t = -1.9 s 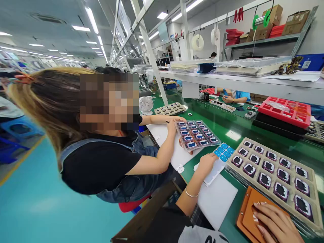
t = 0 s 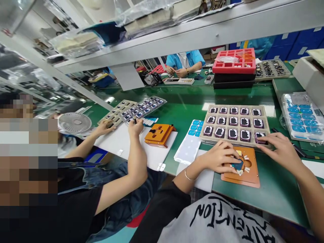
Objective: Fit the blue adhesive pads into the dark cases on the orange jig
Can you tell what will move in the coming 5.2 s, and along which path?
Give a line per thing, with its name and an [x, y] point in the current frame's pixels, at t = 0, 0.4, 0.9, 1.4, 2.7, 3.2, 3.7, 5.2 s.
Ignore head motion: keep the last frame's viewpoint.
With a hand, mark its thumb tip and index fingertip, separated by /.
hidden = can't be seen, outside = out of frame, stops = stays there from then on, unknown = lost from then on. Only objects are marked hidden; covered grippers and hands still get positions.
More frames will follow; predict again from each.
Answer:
dark case with white rim: [261, 138] [256, 143] [247, 157] [247, 159] [246, 158] [237, 161] [237, 162] [258, 138]
left hand: [237, 174]/[241, 166] [238, 179]/[240, 172] [237, 181]/[238, 170] [238, 187]/[240, 170] [237, 189]/[240, 167] [240, 172]/[234, 153] [241, 174]/[234, 158] [201, 136]/[197, 133]
right hand: [259, 146]/[257, 140] [259, 149]/[256, 145] [251, 164]/[250, 161] [254, 166]/[250, 158] [254, 162]/[249, 160] [246, 168]/[243, 165] [246, 169]/[243, 166] [258, 148]/[253, 142]

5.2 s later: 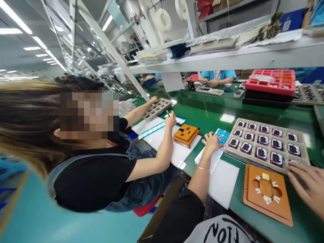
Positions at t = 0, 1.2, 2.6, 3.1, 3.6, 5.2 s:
dark case with white rim: [276, 159] [276, 159] [274, 186] [276, 184] [276, 182] [274, 186]
blue adhesive pad: hidden [265, 173] [265, 191] [265, 189] [266, 188] [274, 187]
left hand: [222, 145]/[219, 142] [256, 176]/[263, 182] [256, 189]/[262, 194] [256, 189]/[263, 194] [260, 194]/[261, 192] [270, 206]/[276, 175]
right hand: [290, 176]/[284, 168] [280, 170]/[273, 163] [281, 197]/[278, 192] [279, 196]/[278, 192] [284, 194]/[279, 187] [272, 197]/[276, 179]

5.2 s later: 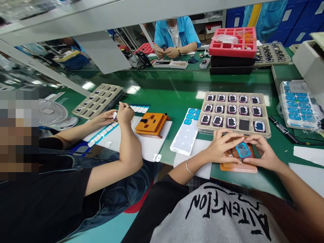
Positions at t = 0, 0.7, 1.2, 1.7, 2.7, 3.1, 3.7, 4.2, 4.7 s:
dark case with white rim: [243, 151] [253, 135] [244, 125] stops
dark case with white rim: [231, 123] [231, 123] [231, 123] [231, 123] [231, 123] [243, 126] [245, 144] [246, 146] [237, 151]
blue adhesive pad: [243, 151] [252, 135] [244, 125] stops
blue adhesive pad: [188, 122] [188, 122] [188, 122] [188, 120] [227, 135] [235, 154] [237, 153] [237, 153] [237, 151]
left hand: [242, 166]/[245, 140] [214, 124]/[215, 123] [192, 123]/[186, 119] [192, 123]/[185, 119] [220, 135]/[224, 137] [235, 156]/[239, 152] [236, 165]/[236, 154] [234, 169]/[237, 157] [237, 161]/[234, 144]
right hand: [242, 160]/[245, 143] [250, 140]/[256, 128] [250, 131]/[246, 127] [248, 131]/[244, 129] [235, 135]/[230, 130] [245, 130]/[246, 128] [249, 149]/[247, 147] [252, 153]/[249, 148] [242, 157]/[240, 153]

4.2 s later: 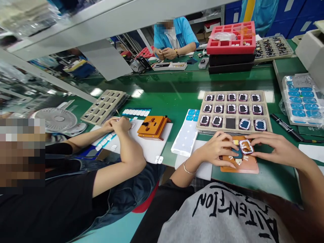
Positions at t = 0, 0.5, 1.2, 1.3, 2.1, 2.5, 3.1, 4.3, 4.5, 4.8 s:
dark case with white rim: [246, 146] [238, 151] [239, 152] [241, 153] [237, 123] [231, 122] stops
blue adhesive pad: [237, 154] [237, 151] [238, 153] [238, 154] [237, 122] [231, 122] stops
left hand: [235, 170]/[237, 157] [237, 161]/[234, 144] [241, 165]/[242, 144] [241, 169]/[245, 141] [191, 117]/[188, 111] [198, 117]/[195, 114] [199, 119]/[195, 115] [233, 149]/[237, 149] [239, 166]/[240, 155] [239, 170]/[243, 157]
right hand: [252, 153]/[250, 148] [242, 158]/[240, 153] [241, 159]/[239, 150] [241, 158]/[242, 146] [240, 132]/[236, 127] [238, 133]/[232, 129] [241, 133]/[236, 132] [248, 135]/[243, 135] [259, 137]/[259, 143] [285, 131]/[279, 143]

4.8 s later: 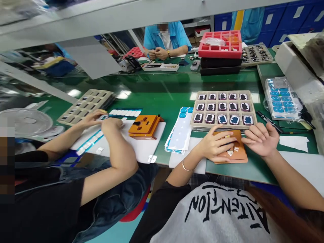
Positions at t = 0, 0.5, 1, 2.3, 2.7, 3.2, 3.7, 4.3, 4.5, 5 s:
left hand: [230, 161]/[233, 149] [231, 159]/[230, 149] [231, 157]/[228, 147] [291, 160]/[286, 148] [279, 148]/[289, 148] [283, 151]/[285, 147] [287, 160]/[283, 148] [273, 142]/[276, 143] [271, 137]/[278, 142] [272, 140]/[277, 145]
right hand: [266, 121]/[262, 133] [280, 126]/[266, 135] [278, 128]/[268, 133] [308, 156]/[290, 151] [317, 150]/[303, 151] [302, 150]/[290, 145] [287, 154]/[257, 151] [287, 146]/[282, 145] [287, 145]/[286, 147] [295, 152]/[291, 156]

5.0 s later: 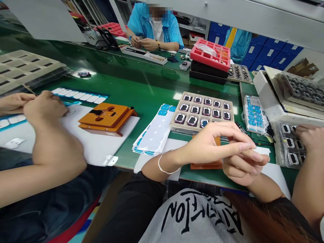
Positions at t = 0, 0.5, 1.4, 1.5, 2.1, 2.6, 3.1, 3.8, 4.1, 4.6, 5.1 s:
left hand: [250, 150]/[254, 154] [252, 161]/[251, 158] [149, 128]/[145, 118] [158, 120]/[152, 110] [158, 120]/[148, 108] [158, 121]/[148, 108] [158, 121]/[148, 109] [158, 121]/[149, 110] [160, 122]/[148, 110] [162, 122]/[147, 110] [164, 122]/[155, 109]
right hand: [268, 161]/[264, 166] [264, 166]/[252, 156] [146, 88]/[151, 96] [149, 90]/[152, 98] [137, 93]/[144, 100] [137, 92]/[141, 101] [134, 92]/[139, 101] [127, 95]/[139, 103] [127, 96]/[142, 103] [129, 103]/[146, 106] [132, 100]/[146, 103]

